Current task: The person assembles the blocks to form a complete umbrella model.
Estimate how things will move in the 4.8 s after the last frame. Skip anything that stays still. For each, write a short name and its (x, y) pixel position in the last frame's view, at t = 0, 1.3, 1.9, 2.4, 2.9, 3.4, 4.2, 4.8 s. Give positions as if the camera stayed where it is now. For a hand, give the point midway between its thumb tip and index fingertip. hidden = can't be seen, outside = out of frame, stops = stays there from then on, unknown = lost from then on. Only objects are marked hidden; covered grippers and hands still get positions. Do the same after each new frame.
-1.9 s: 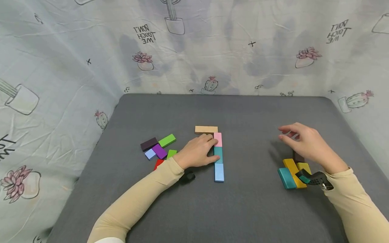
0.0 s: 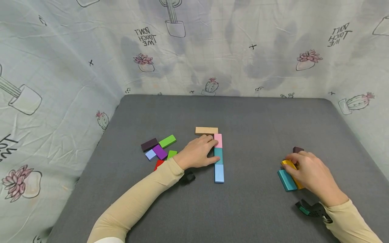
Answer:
long orange-yellow block: (293, 173) (252, 138) (236, 130) (228, 130) (227, 131) (226, 132) stops
right hand: (285, 165) (249, 139) (231, 130) (222, 130) (222, 132) (220, 133) stops

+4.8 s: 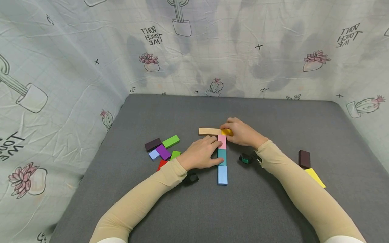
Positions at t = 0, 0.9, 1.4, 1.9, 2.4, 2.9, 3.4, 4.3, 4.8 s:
right hand: (222, 133) (221, 133) (222, 132) (231, 130) (253, 139) (279, 150) (299, 154) (301, 160) (299, 159)

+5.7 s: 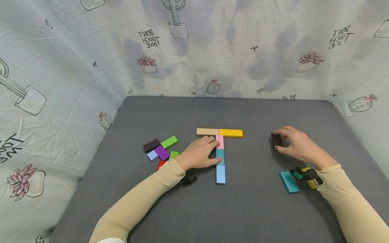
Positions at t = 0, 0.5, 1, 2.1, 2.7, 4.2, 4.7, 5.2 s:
dark brown block: (277, 140) (259, 132) (250, 130) (247, 128) stops
right hand: (274, 141) (258, 134) (247, 132) (244, 130) (244, 130) (260, 137) (276, 157) (282, 178)

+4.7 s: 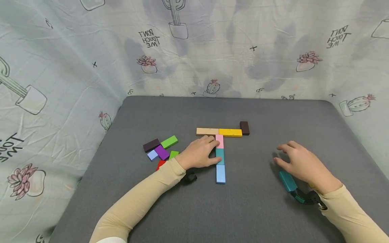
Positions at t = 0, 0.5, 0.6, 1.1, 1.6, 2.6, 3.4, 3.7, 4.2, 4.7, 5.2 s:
teal block: (288, 181) (287, 178) (287, 177) (283, 170) (267, 144) (241, 112) (238, 114) stops
right hand: (275, 156) (282, 177) (282, 178) (279, 171) (264, 143) (239, 109) (235, 113) stops

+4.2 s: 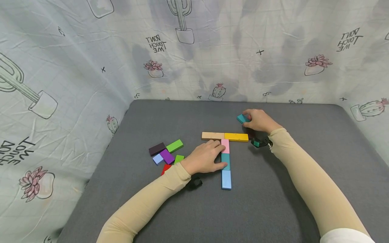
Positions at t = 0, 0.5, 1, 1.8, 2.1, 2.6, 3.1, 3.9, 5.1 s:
short yellow block: hidden hidden hidden hidden hidden (320, 186) (319, 182) (311, 173) (257, 119)
right hand: (241, 119) (241, 119) (242, 118) (261, 122) (272, 131) (301, 159) (316, 179) (308, 173) (255, 119)

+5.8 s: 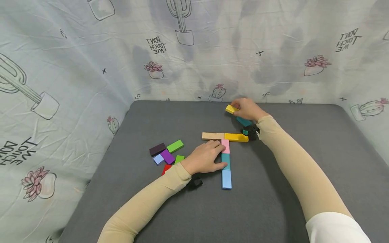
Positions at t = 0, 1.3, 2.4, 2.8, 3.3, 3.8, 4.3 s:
right hand: (231, 110) (232, 114) (232, 114) (232, 112) (243, 103) (241, 120) (226, 150)

